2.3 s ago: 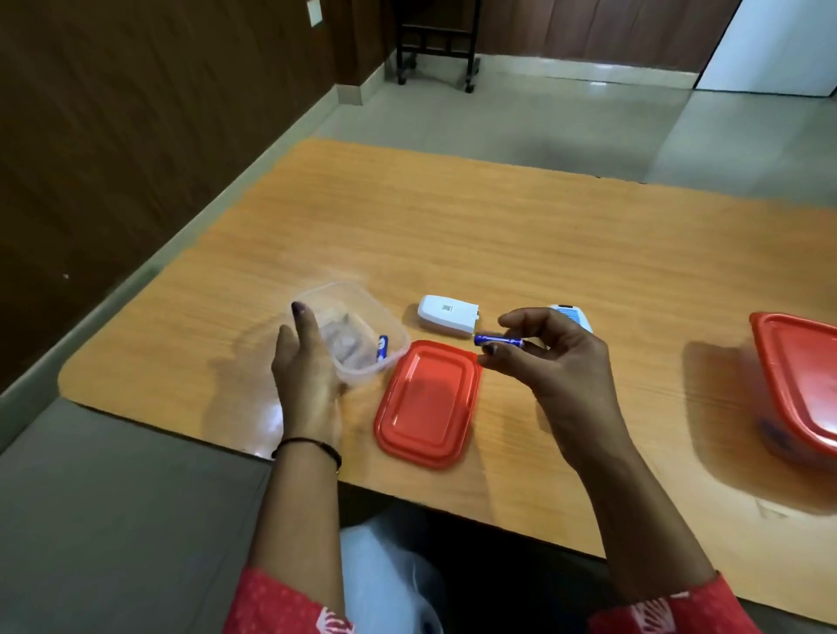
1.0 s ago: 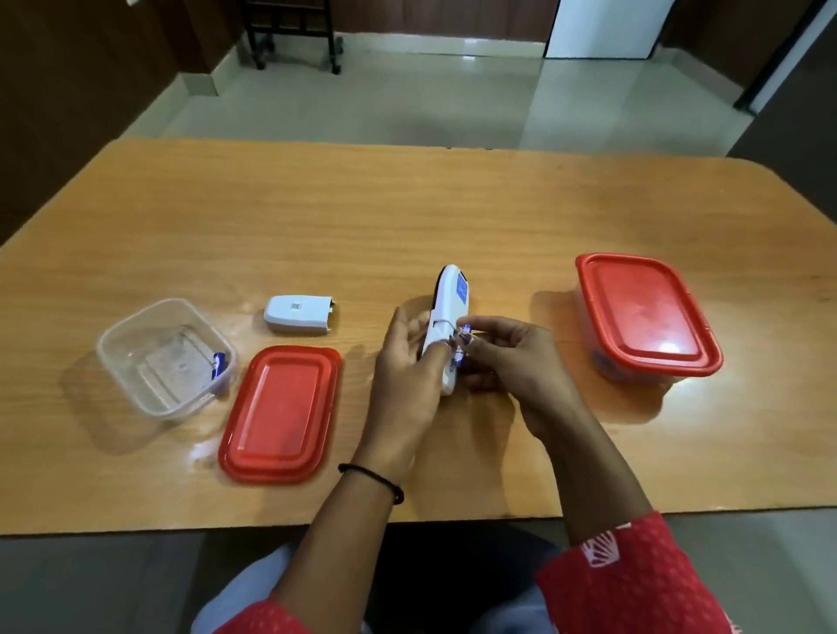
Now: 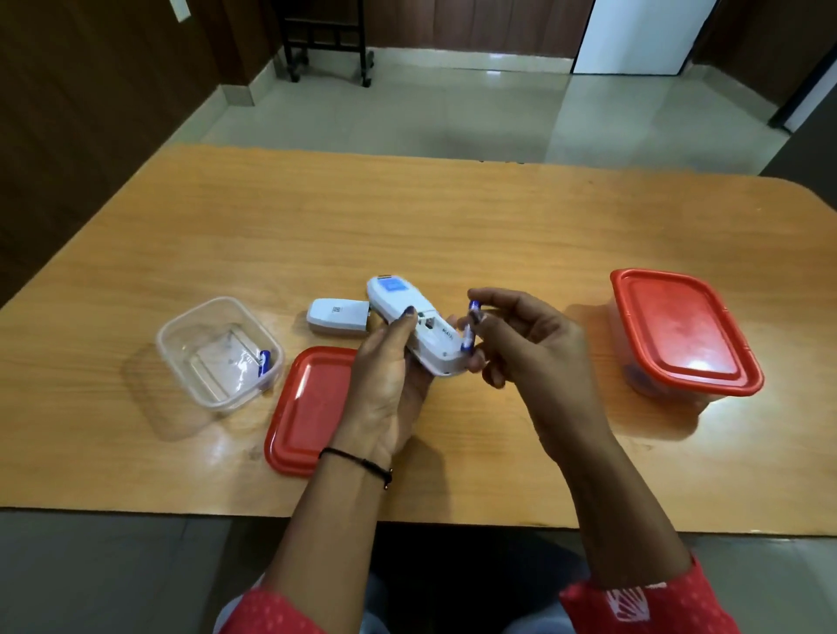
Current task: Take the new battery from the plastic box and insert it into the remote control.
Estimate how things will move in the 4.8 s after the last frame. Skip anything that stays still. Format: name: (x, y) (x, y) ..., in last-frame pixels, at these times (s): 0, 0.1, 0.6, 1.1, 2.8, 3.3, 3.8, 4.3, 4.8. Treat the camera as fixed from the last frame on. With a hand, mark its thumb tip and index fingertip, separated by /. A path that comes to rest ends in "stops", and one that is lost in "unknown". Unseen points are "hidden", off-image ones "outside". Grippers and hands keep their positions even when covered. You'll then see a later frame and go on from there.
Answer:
blue battery: (471, 327) (470, 343) (443, 342) (422, 337) (470, 370) (470, 370) (470, 370) (470, 370) (493, 380)
blue battery: (264, 363) (264, 363) (264, 363) (264, 363) (264, 363) (258, 328) (252, 293) (502, 339) (519, 348)
white and black remote control: (418, 324) (415, 328) (420, 321) (401, 319) (464, 351) (459, 346) (459, 346) (459, 346) (472, 355)
left hand: (414, 314)/(430, 304) (415, 322)/(429, 305) (423, 315)/(429, 291) (406, 310)/(414, 286) (443, 352)/(448, 329) unknown
right hand: (478, 322)/(467, 297) (479, 333)/(464, 305) (448, 338)/(443, 330) (432, 353)/(410, 338) (475, 350)/(485, 338) unknown

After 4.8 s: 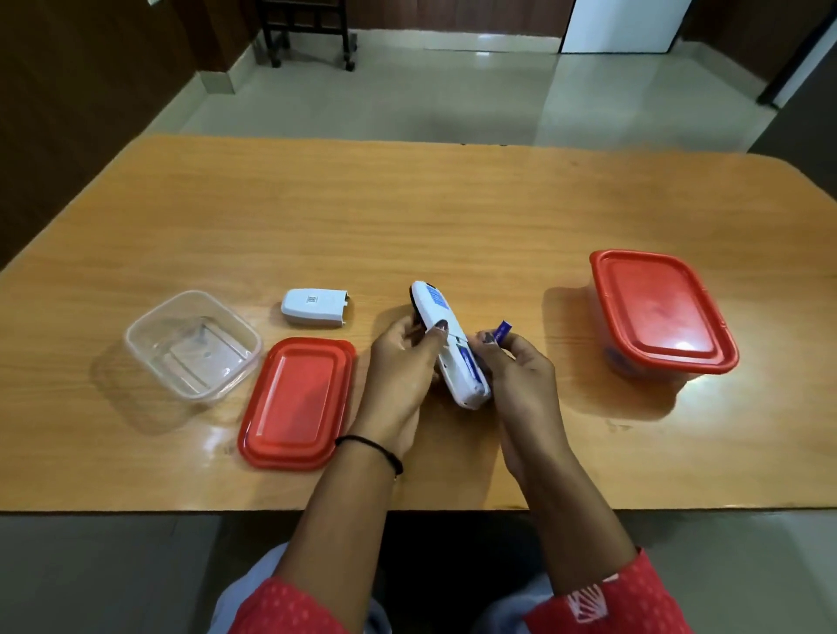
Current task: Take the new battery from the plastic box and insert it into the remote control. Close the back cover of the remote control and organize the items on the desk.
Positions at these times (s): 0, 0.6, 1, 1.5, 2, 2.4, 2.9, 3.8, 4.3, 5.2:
blue battery: (471, 367) (441, 365) (439, 365) (441, 361) (444, 355) (446, 351) (464, 360) (479, 354) (480, 353) (485, 344)
blue battery: (498, 335) (460, 324) (431, 357) (432, 370) (423, 357) (431, 352) (449, 359) (467, 354) (468, 354) hidden
white and black remote control: (450, 342) (426, 333) (421, 331) (427, 337) (419, 332) (430, 328) (447, 328) (469, 330) (468, 330) (476, 323)
white battery cover: (315, 306) (315, 306) (315, 306) (315, 306) (315, 306) (315, 306) (315, 306) (315, 306) (315, 306) (399, 285)
left hand: (440, 327)/(440, 308) (413, 311)/(428, 295) (411, 310)/(423, 295) (415, 316)/(428, 303) (411, 313)/(423, 302) (435, 335)/(441, 296) (445, 329)/(460, 312) (449, 355)/(438, 313) (448, 351)/(445, 307) (440, 263)/(406, 256)
right hand: (477, 338)/(469, 335) (452, 338)/(467, 287) (428, 354)/(426, 322) (435, 345)/(427, 337) (429, 367)/(413, 349) (472, 341)/(470, 314) (428, 376)/(461, 312) (453, 358)/(478, 330) (448, 357)/(476, 329) (464, 329)/(475, 287)

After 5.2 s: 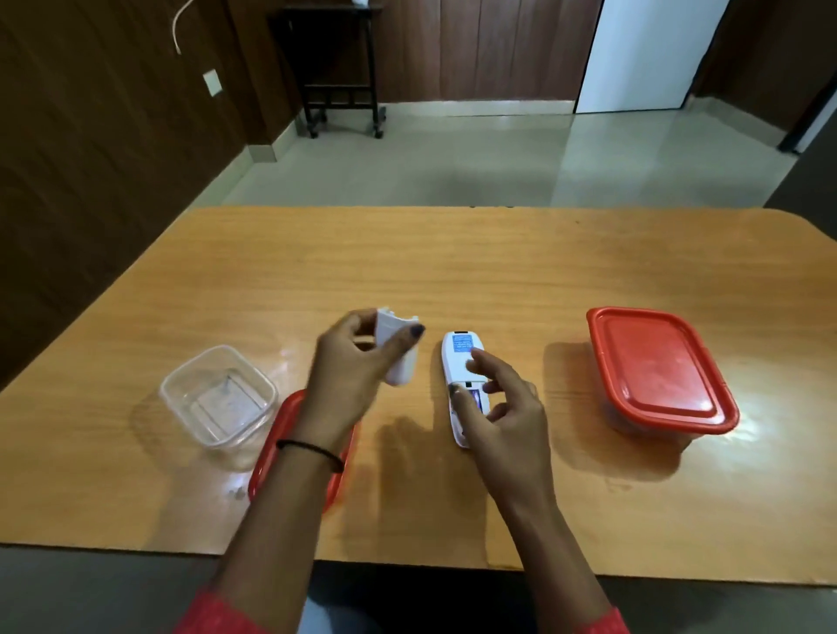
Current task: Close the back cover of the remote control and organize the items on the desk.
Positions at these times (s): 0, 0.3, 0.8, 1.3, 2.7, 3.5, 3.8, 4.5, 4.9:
white and black remote control: (466, 386) (466, 386) (466, 382) (452, 382) (438, 360) (461, 377) (461, 377) (471, 363) (469, 372)
white battery cover: (396, 346) (461, 382) (474, 404) (468, 403) (450, 395) (466, 403) (464, 404) hidden hidden
left hand: (432, 327)/(405, 319) (460, 372)/(460, 369) (439, 369)/(455, 363) (438, 366)/(467, 372) (438, 359)/(455, 344) (451, 393)/(459, 357) (450, 397)/(462, 357) (448, 399)/(460, 373) (443, 404)/(464, 369)
right hand: (456, 387)/(467, 347) (457, 393)/(470, 348) (461, 409)/(489, 372) (453, 406)/(475, 371) (453, 402)/(456, 385) (468, 397)/(467, 396) (466, 400)/(468, 404) (456, 392)/(474, 361) (465, 393)/(483, 368)

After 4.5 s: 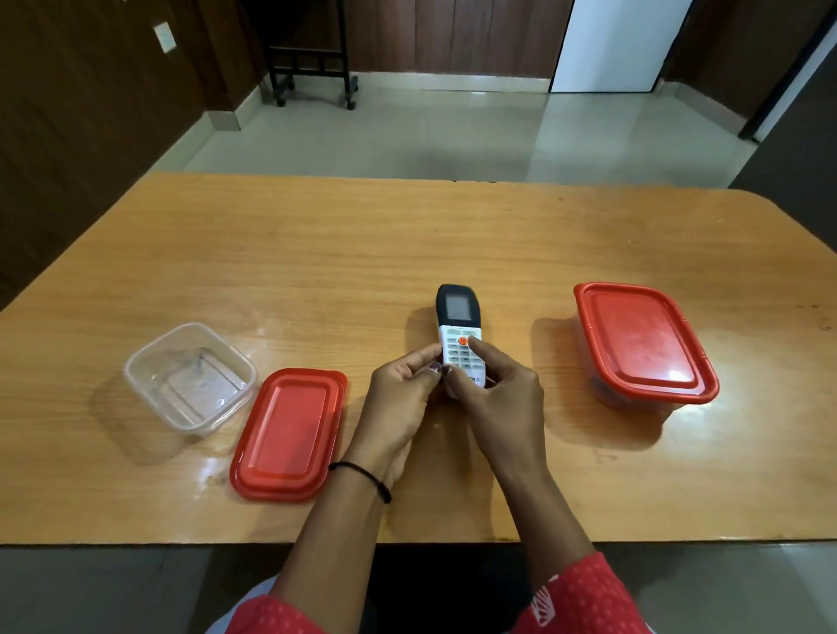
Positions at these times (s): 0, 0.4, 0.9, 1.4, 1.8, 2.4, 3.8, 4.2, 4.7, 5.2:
small clear plastic box: (191, 378) (191, 378) (191, 378) (189, 387) (199, 391) (191, 402) (240, 420) (296, 435) (298, 420) (103, 438)
small red lid: (289, 433) (289, 433) (284, 430) (300, 385) (260, 331) (185, 385) (230, 411) (287, 424) (291, 407) (90, 419)
left hand: (438, 374)/(449, 348) (434, 379)/(456, 343) (164, 387)/(120, 350) (157, 418)/(114, 374) (165, 423)/(117, 368) (159, 402)/(163, 381) (172, 348)/(210, 340) (240, 347)/(254, 350) (226, 350)/(251, 358) (45, 436)/(39, 413)
right hand: (448, 366)/(464, 335) (456, 368)/(472, 342) (262, 464)/(330, 346) (279, 402)/(352, 364) (286, 344)/(281, 297) (182, 432)/(170, 383) (267, 345)/(305, 415) (349, 362)/(352, 426) (343, 365)/(341, 394) (172, 409)/(194, 386)

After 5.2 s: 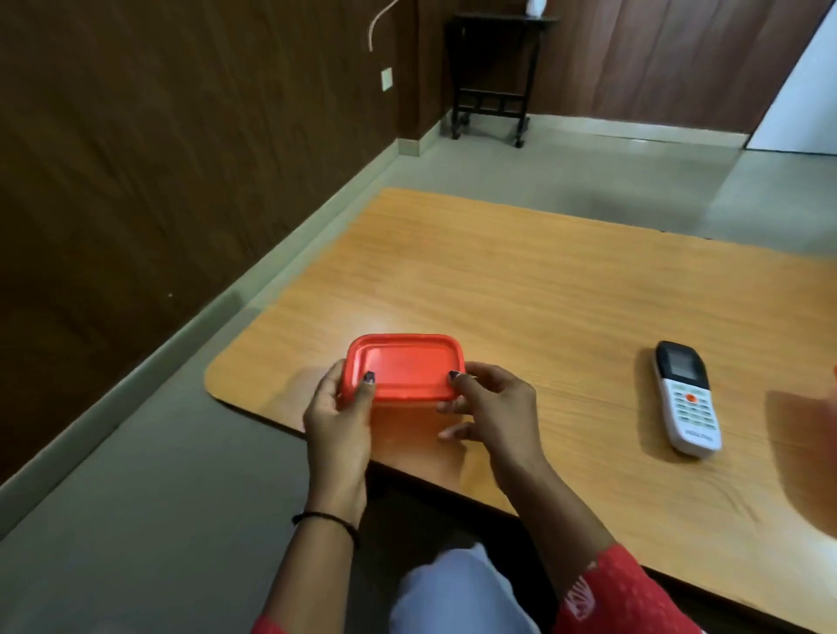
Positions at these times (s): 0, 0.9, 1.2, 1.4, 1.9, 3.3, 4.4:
small clear plastic box: (404, 384) (270, 370) (257, 380) (257, 380) hidden hidden hidden
small red lid: (404, 367) (267, 357) (256, 364) (256, 364) hidden hidden hidden
larger plastic container with red lid: (832, 405) (832, 405) (832, 405) (832, 405) (815, 421) outside outside
left hand: (371, 371)/(359, 353) (219, 351)/(215, 331) (356, 339)/(369, 315) (644, 387)/(678, 365) outside/(834, 436) outside outside
right hand: (453, 377)/(458, 364) (316, 375)/(332, 362) (450, 378)/(445, 362) (729, 451)/(701, 417) outside outside outside

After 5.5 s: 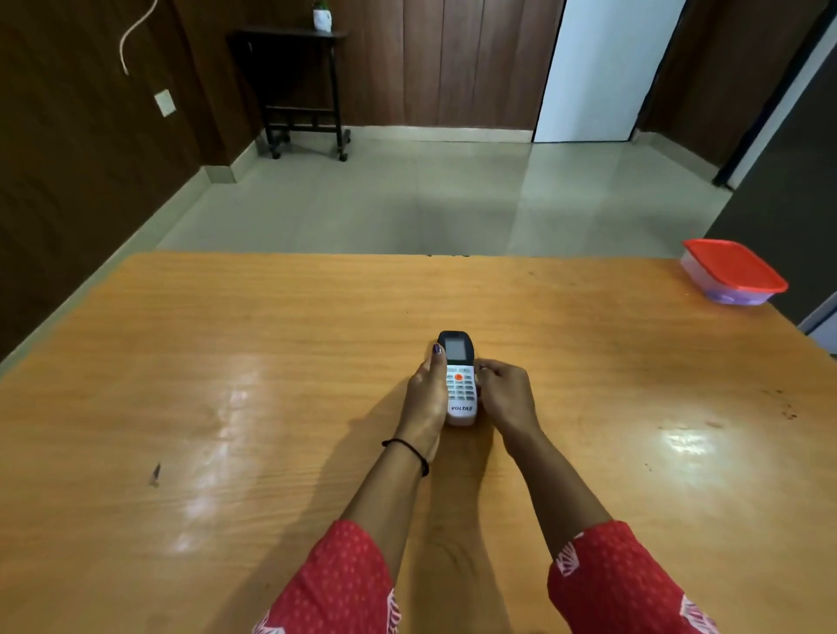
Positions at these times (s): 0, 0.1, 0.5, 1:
left hand: (444, 344)/(458, 355) (445, 348)/(461, 357) (435, 358)/(441, 357) (439, 315)/(449, 303)
right hand: (483, 370)/(459, 372) (484, 374)/(461, 374) (490, 379)/(487, 369) (503, 338)/(495, 322)

